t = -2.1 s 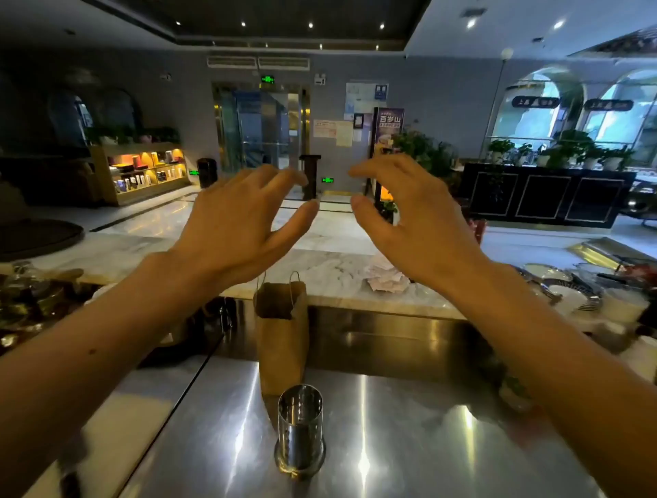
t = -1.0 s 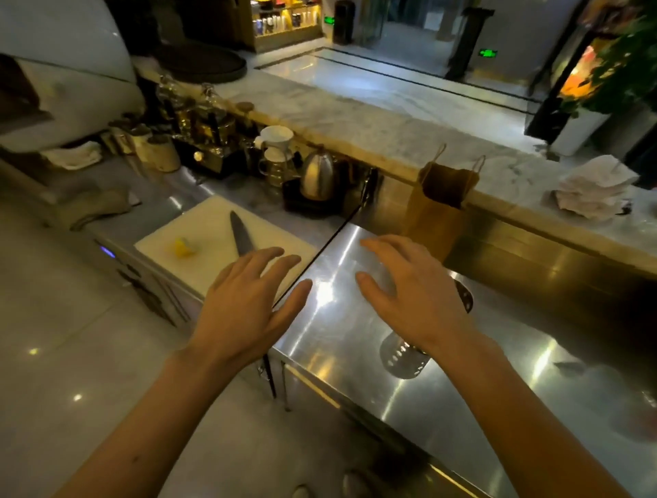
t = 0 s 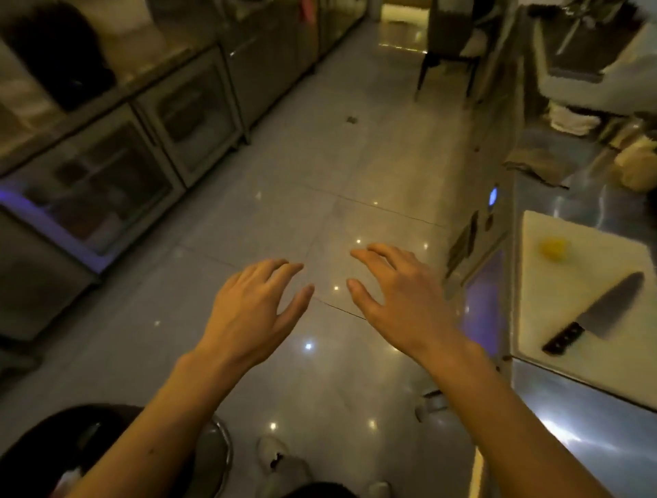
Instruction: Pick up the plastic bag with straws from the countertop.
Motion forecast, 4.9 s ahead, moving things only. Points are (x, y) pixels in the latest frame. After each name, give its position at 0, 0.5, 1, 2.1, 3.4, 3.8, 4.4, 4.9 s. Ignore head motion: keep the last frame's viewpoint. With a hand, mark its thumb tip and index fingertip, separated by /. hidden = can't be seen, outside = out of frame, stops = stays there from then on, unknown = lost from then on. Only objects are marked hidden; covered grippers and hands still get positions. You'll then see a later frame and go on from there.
left hand: (299, 285)/(291, 266) (13, 274)/(20, 267) outside outside unknown
right hand: (344, 278)/(347, 249) (61, 251)/(68, 225) outside outside unknown

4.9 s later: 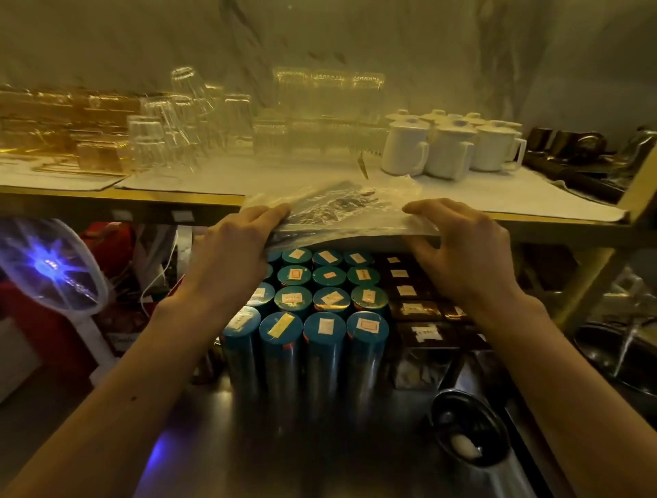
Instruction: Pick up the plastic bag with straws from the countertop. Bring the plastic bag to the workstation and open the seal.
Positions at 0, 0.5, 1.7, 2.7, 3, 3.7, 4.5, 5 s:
clear plastic zip bag: (339, 211) (397, 338) outside hidden hidden hidden hidden hidden
bunch of black straws: (328, 213) (365, 382) outside hidden hidden hidden hidden hidden
left hand: (268, 240)/(285, 195) (333, 420)/(345, 380) outside unknown
right hand: (409, 229)/(406, 204) (523, 337)/(520, 308) outside unknown

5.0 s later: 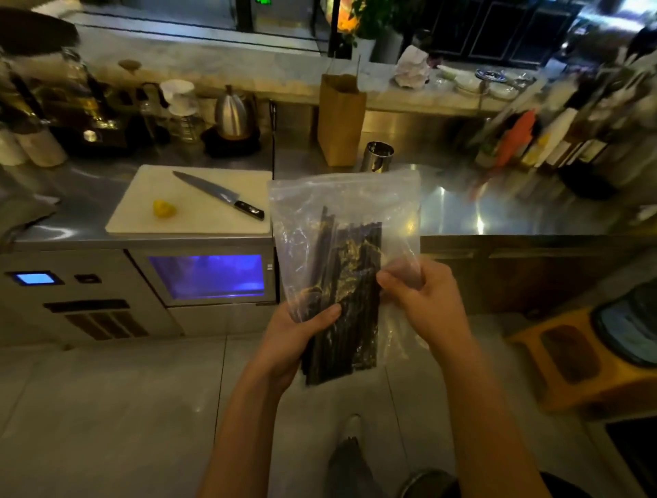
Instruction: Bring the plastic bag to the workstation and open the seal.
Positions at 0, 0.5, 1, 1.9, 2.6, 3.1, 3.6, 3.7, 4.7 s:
clear plastic zip bag: (347, 267) (413, 169) (422, 131) (421, 107) (462, 93) (462, 95) (441, 98) stops
bunch of black straws: (344, 299) (414, 201) (419, 153) (415, 123) (460, 108) (461, 107) (438, 111) (437, 111) (442, 107)
left hand: (337, 314)/(337, 297) (411, 217)/(407, 213) (424, 152)/(417, 165) (420, 115)/(415, 123) (459, 98)/(443, 106) (441, 95)/(447, 90) (438, 99)/(445, 91) (439, 98)/(446, 92) (441, 93)/(443, 95)
right hand: (381, 274)/(379, 275) (442, 175)/(439, 180) (438, 134)/(432, 126) (444, 95)/(439, 89) (488, 71)/(490, 62) (465, 77)/(461, 70) (453, 79)/(453, 84) (449, 81)/(447, 89) (449, 83)/(445, 85)

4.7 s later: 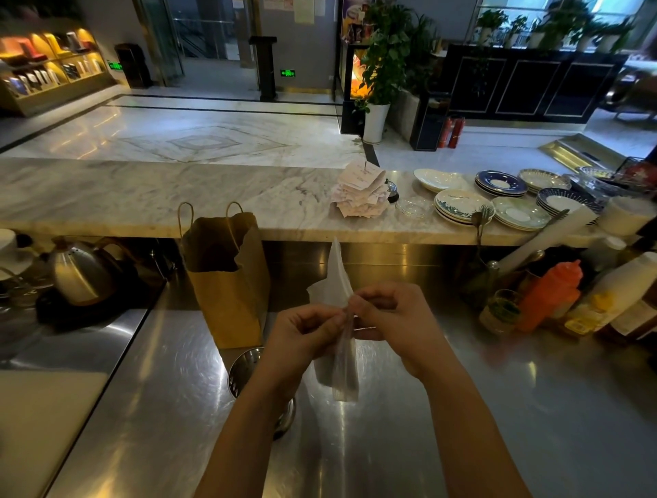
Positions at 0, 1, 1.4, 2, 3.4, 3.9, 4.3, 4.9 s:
clear plastic zip bag: (339, 320) (344, 297) (352, 294) (355, 285) (348, 310) (352, 329) (351, 314) (349, 305)
bunch of black straws: (335, 359) hidden hidden (353, 329) (344, 339) (351, 368) (344, 330) (342, 351)
left hand: (338, 318)/(347, 317) (345, 305)/(351, 316) (338, 292)/(345, 304) (342, 283)/(350, 296) (298, 291)/(302, 279) (318, 298)/(320, 291) (313, 284)/(310, 266) (378, 363)/(355, 336)
right hand: (353, 302)/(347, 301) (353, 285)/(350, 287) (353, 288)/(350, 296) (362, 278)/(358, 286) (410, 273)/(391, 264) (374, 278)/(378, 293) (391, 270)/(391, 284) (388, 260)/(396, 236)

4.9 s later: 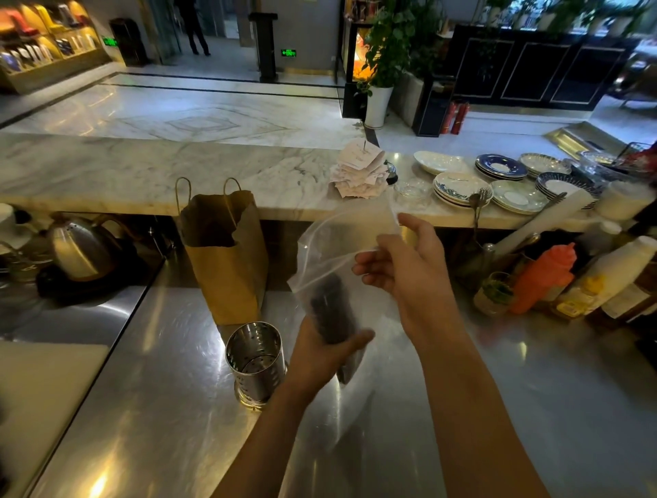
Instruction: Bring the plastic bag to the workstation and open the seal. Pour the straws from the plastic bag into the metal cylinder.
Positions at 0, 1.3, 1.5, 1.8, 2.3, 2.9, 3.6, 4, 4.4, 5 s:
clear plastic zip bag: (344, 277) (309, 292) (294, 290) (293, 285) (303, 294) (348, 297) (373, 329) (356, 328) (351, 322) (333, 315)
bunch of black straws: (336, 320) (309, 340) (297, 335) (305, 335) (311, 342) (357, 339) (403, 364) (387, 362) (381, 355) (372, 341)
left hand: (371, 334)/(349, 309) (303, 316)/(304, 306) (290, 311)/(293, 305) (290, 310)/(296, 299) (289, 317)/(306, 307) (330, 314)/(349, 305) (330, 367)/(337, 355) (309, 366)/(316, 358) (311, 357)/(319, 349) (314, 356)/(321, 346)
right hand: (382, 232)/(391, 210) (338, 283)/(343, 278) (351, 315)/(350, 308) (352, 288)/(350, 287) (360, 287)/(355, 281) (388, 359)/(384, 330) (434, 368)/(431, 347) (415, 366)/(409, 342) (406, 360)/(403, 342) (394, 340)/(384, 317)

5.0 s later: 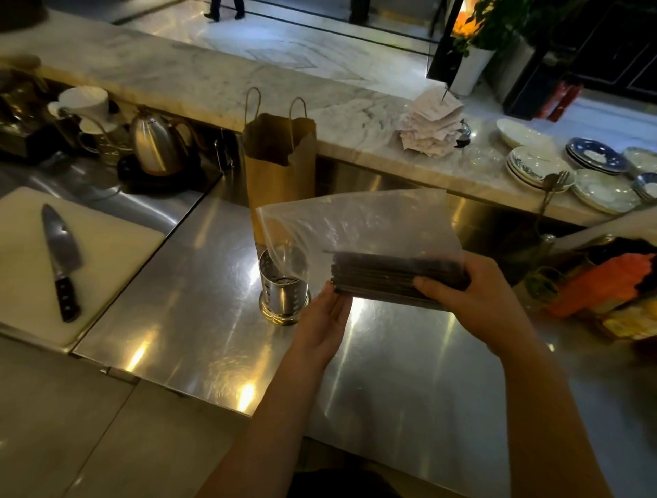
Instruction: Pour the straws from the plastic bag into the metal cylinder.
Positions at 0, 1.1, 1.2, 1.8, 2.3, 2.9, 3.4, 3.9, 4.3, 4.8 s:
clear plastic zip bag: (364, 246) (344, 236) (343, 235) (335, 226) (329, 227) (327, 222) (328, 222) (323, 221) (323, 228) (326, 216)
bunch of black straws: (395, 279) (376, 269) (375, 267) (367, 257) (362, 257) (359, 253) (359, 251) (354, 254) (351, 256) (346, 260)
left hand: (336, 282)/(345, 275) (328, 279)/(337, 275) (328, 278)/(337, 273) (326, 271)/(336, 266) (324, 273)/(333, 267) (323, 270)/(332, 263) stops
right hand: (417, 279)/(414, 257) (391, 260)/(390, 244) (391, 258)/(391, 242) (383, 244)/(382, 236) (380, 240)/(383, 238) (374, 235)/(378, 233) (376, 233)/(380, 232) (373, 230)/(385, 238) (373, 229)/(385, 239) (368, 240)/(381, 238)

